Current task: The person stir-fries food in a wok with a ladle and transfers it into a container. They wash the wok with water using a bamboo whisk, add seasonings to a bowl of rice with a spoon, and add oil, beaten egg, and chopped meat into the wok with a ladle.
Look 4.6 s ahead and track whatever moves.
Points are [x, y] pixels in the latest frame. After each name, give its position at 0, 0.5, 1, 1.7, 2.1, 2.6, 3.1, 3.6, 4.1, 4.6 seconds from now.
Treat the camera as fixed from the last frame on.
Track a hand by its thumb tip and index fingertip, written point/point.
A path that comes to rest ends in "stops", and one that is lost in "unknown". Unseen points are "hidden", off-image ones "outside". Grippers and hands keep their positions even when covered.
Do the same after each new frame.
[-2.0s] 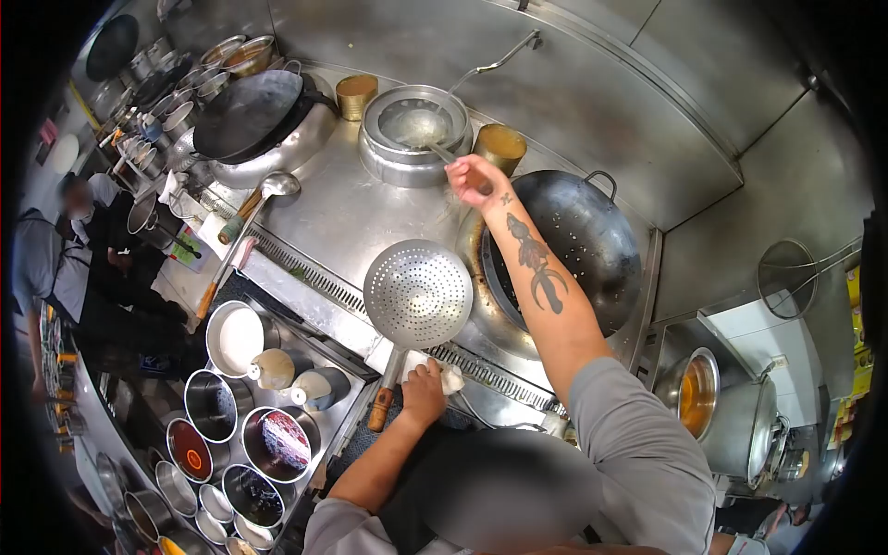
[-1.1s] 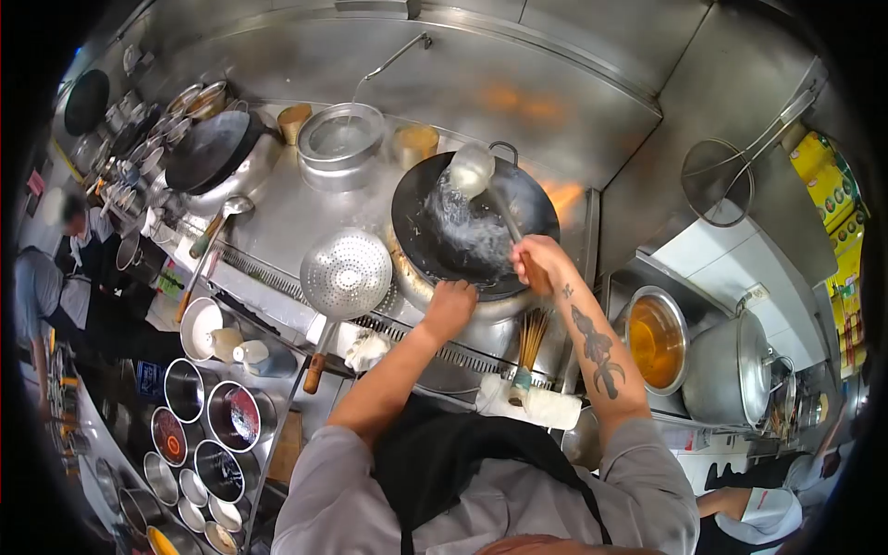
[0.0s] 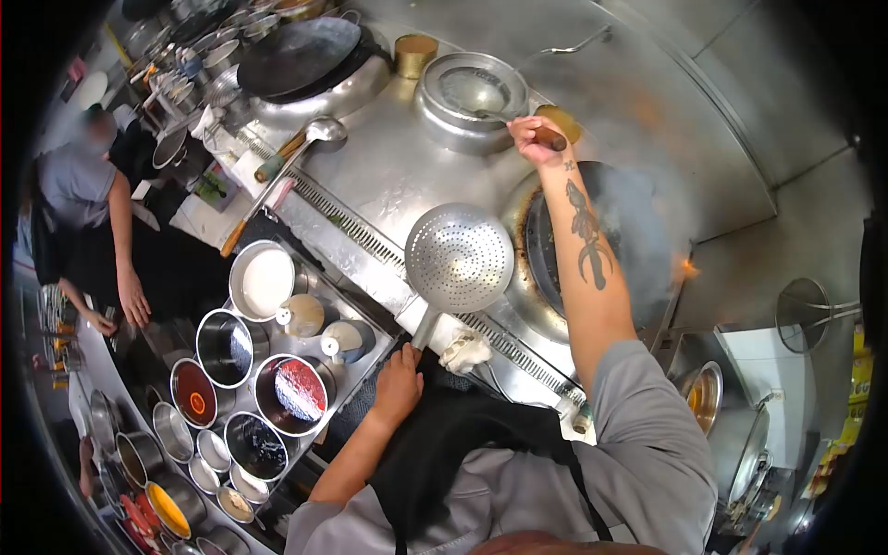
long steel ladle with wooden grip: [502, 121] [656, 229] [653, 321] [579, 264] [600, 271] [589, 286] [594, 281] [579, 279] [591, 276] [612, 277]
bamboo wok whisk: [607, 400] [607, 400] [607, 400] [603, 383] [679, 337] [613, 276] [622, 266] [623, 280] [628, 284] [614, 281]
left hand: [420, 376]/[410, 347] [462, 361]/[458, 347] [590, 379]/[592, 382] [505, 323]/[523, 294] [539, 272]/[537, 260] [527, 300]/[527, 284] [546, 290]/[532, 280] [505, 291]/[526, 271] [519, 283]/[538, 264] [576, 252]/[573, 248]
right hand: [537, 121]/[515, 120] [680, 268]/[662, 261] [628, 357]/[626, 351] [593, 403]/[591, 405] [678, 378]/[670, 367] [630, 305]/[632, 301] [629, 299]/[634, 290] [633, 306]/[633, 303] [638, 309]/[643, 308] [635, 307]/[634, 307]

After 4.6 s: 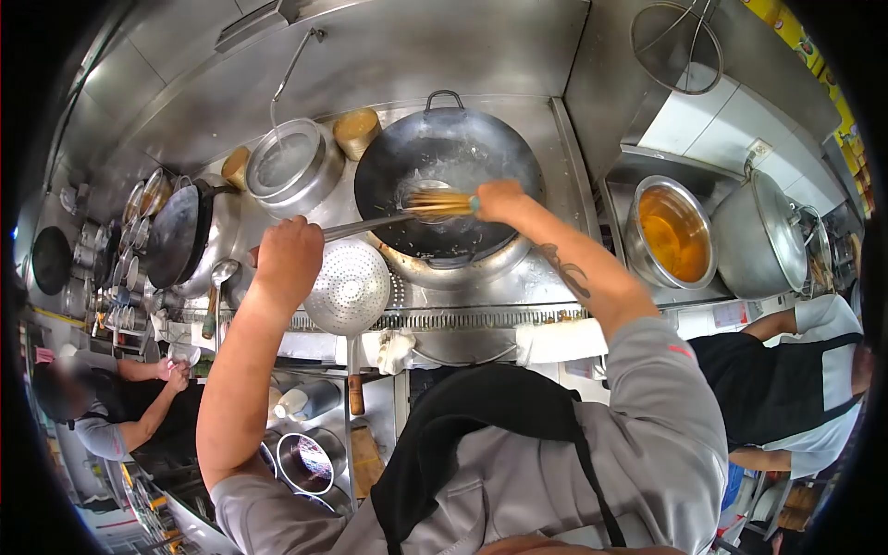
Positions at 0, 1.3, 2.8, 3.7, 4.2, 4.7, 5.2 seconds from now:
long steel ladle with wooden grip: [368, 225] [387, 239] [381, 242] [396, 249] [395, 230] [334, 170] [386, 186]
bamboo wok whisk: [451, 204] [451, 177] [444, 182] [476, 173] [470, 156] [516, 26] [593, 62]
left hand: [308, 243]/[307, 242] [346, 303]/[332, 305] [324, 306]/[310, 305] [357, 324]/[347, 327] [339, 304]/[331, 299] [333, 273]/[328, 282] [344, 277]/[336, 287]
right hand: [481, 208]/[486, 207] [504, 206]/[505, 190] [487, 200]/[484, 186] [499, 199]/[502, 190] [490, 176]/[492, 171] [530, 111]/[538, 80] [600, 149]/[601, 122]

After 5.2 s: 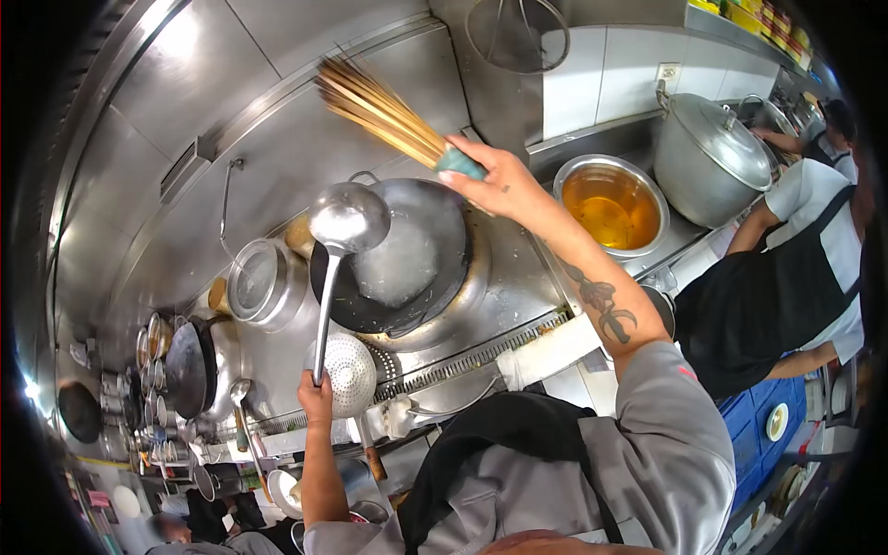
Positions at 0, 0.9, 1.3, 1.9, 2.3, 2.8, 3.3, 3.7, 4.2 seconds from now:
long steel ladle with wooden grip: [329, 284] [356, 262] [495, 279] [529, 276] stops
bamboo wok whisk: [398, 122] [474, 165] [529, 197] [432, 235] [379, 279] [408, 265] [384, 237] [387, 283] [395, 228]
left hand: [323, 370]/[319, 380] [366, 368]/[355, 353] [500, 323]/[492, 313] [499, 339]/[500, 331] [402, 452]/[404, 443] [409, 338]/[400, 329] [411, 333]/[411, 329] [380, 374]/[370, 363] [374, 463]/[369, 454]
right hand: [448, 191]/[451, 160] [505, 202]/[515, 178] [560, 242]/[555, 226] [478, 268]/[476, 252] [407, 278]/[408, 271] [428, 264]/[427, 252] [401, 249]/[401, 238] [400, 282]/[402, 271] [427, 239]/[427, 227]

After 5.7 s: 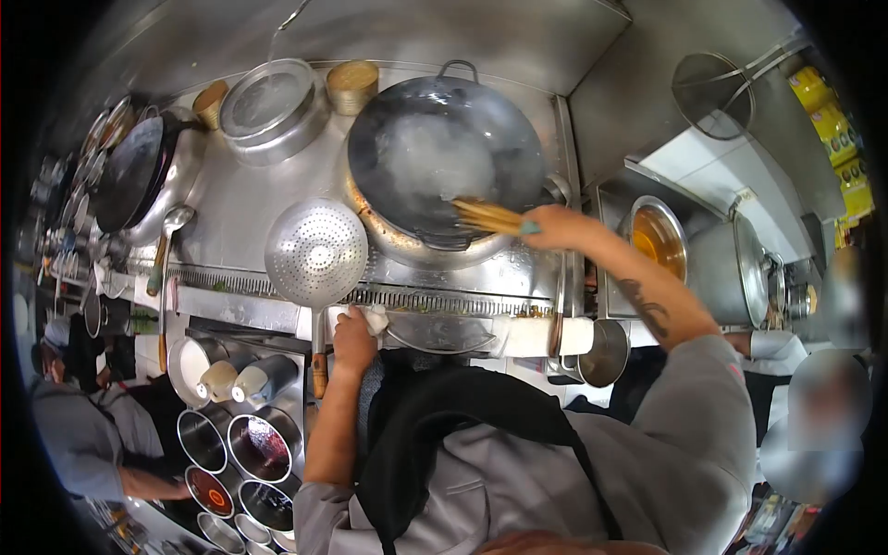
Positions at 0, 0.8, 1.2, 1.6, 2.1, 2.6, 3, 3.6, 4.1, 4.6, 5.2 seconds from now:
bamboo wok whisk: [497, 219] [529, 310] [600, 277] [552, 236] [481, 204] [556, 123] [516, 250] [542, 277] [531, 289] [531, 289] hidden
black wok with two loop handles: [445, 160] [451, 159] [450, 178] [464, 178] [496, 158] [509, 153] [497, 162] [451, 164] [456, 159] [456, 159] hidden
small white cloth: [372, 319] [425, 241] [396, 269] [408, 253] [470, 192] [524, 178] [504, 235] [421, 245] [370, 322] hidden hidden
left hand: [365, 334]/[354, 307] [439, 227]/[441, 232] [411, 262]/[415, 267] [430, 246]/[426, 250] [494, 187]/[483, 196] [544, 203]/[522, 184] [523, 273]/[475, 252] [437, 239]/[436, 240] [377, 339]/[353, 310] [422, 352]/[420, 314] [530, 474]/[547, 467]
right hand: [529, 239]/[526, 227] [542, 316]/[534, 321] [608, 307]/[599, 303] [575, 277]/[561, 262] [509, 239]/[502, 233] [575, 143]/[558, 143] [529, 268]/[528, 240] [540, 301]/[550, 289] [546, 379]/[558, 364] [516, 465]/[524, 456] [431, 523]/[429, 524]

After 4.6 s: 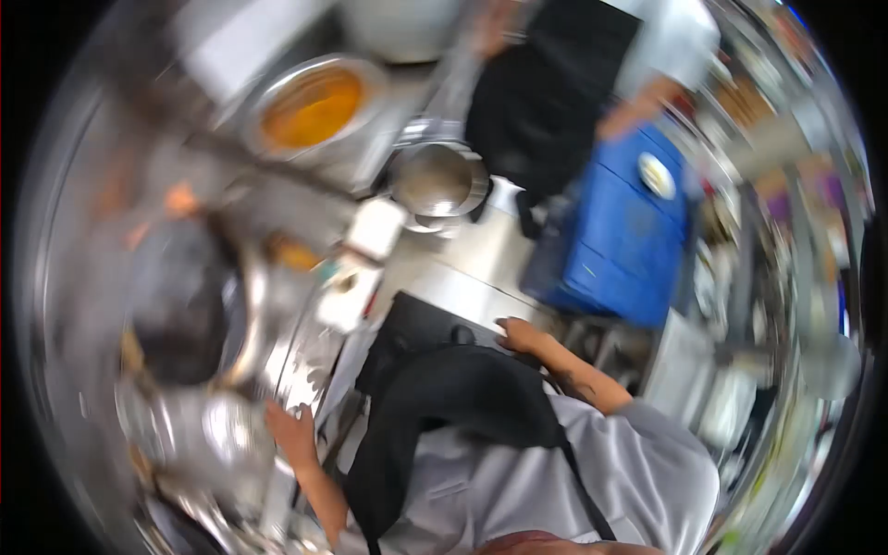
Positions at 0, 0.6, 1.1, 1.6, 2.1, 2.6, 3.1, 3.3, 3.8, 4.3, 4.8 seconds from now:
steel bowl of white rice: hidden [652, 494] [652, 494] [652, 494] [652, 494] [652, 494] [652, 494] [652, 494] [650, 492] [619, 468] [569, 480]
left hand: [307, 407]/[274, 396] [496, 348]/[507, 319] [503, 343]/[520, 331] [533, 359]/[548, 348] [540, 367]/[553, 355] [526, 360]/[538, 347] [517, 358]/[527, 345] [516, 357]/[525, 343] [512, 354]/[520, 341] [532, 365]/[540, 359] [563, 455]/[562, 454]
right hand: [497, 341]/[496, 323] [533, 433]/[537, 432] [500, 444]/[501, 444] [545, 455]/[541, 456] [611, 483]/[607, 479] [610, 484]/[607, 481] [609, 485]/[607, 480] [621, 486]/[614, 481] [639, 490]/[633, 484] [599, 479]/[596, 472] [541, 496]/[536, 488]

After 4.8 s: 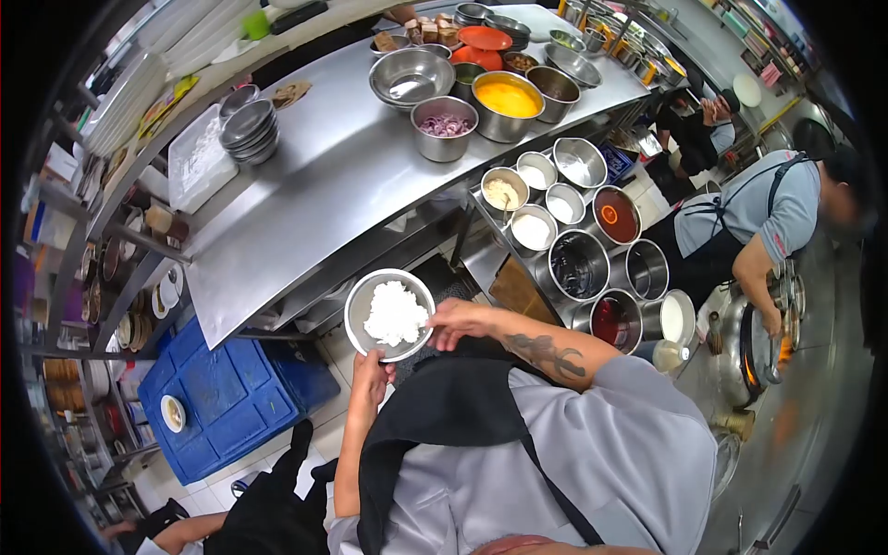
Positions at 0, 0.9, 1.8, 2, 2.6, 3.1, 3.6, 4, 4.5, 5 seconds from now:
steel bowl of white rice: [390, 315] [450, 210] [476, 191] [484, 184] [438, 198] [414, 210] [424, 207] [434, 205] [477, 188] [481, 192]
small metal spoon: [506, 201] [536, 189] [549, 179] [557, 174] [519, 190] [519, 194] [518, 201] [524, 197] [580, 192] [573, 214]
left hand: [381, 350]/[381, 342] [434, 238]/[433, 235] [458, 213]/[456, 210] [467, 205]/[465, 202] [426, 224]/[426, 222] [405, 237]/[403, 236] [413, 235]/[412, 231] [421, 232]/[421, 229] [461, 213]/[460, 208] [464, 215]/[461, 211]
right hand: [430, 320]/[429, 327] [551, 187]/[550, 182] [567, 173]/[563, 174] [580, 170]/[575, 170] [536, 186]/[535, 184] [533, 188]/[532, 188] [535, 192]/[533, 192] [545, 187]/[541, 188] [596, 189]/[594, 188] [589, 210]/[588, 211]

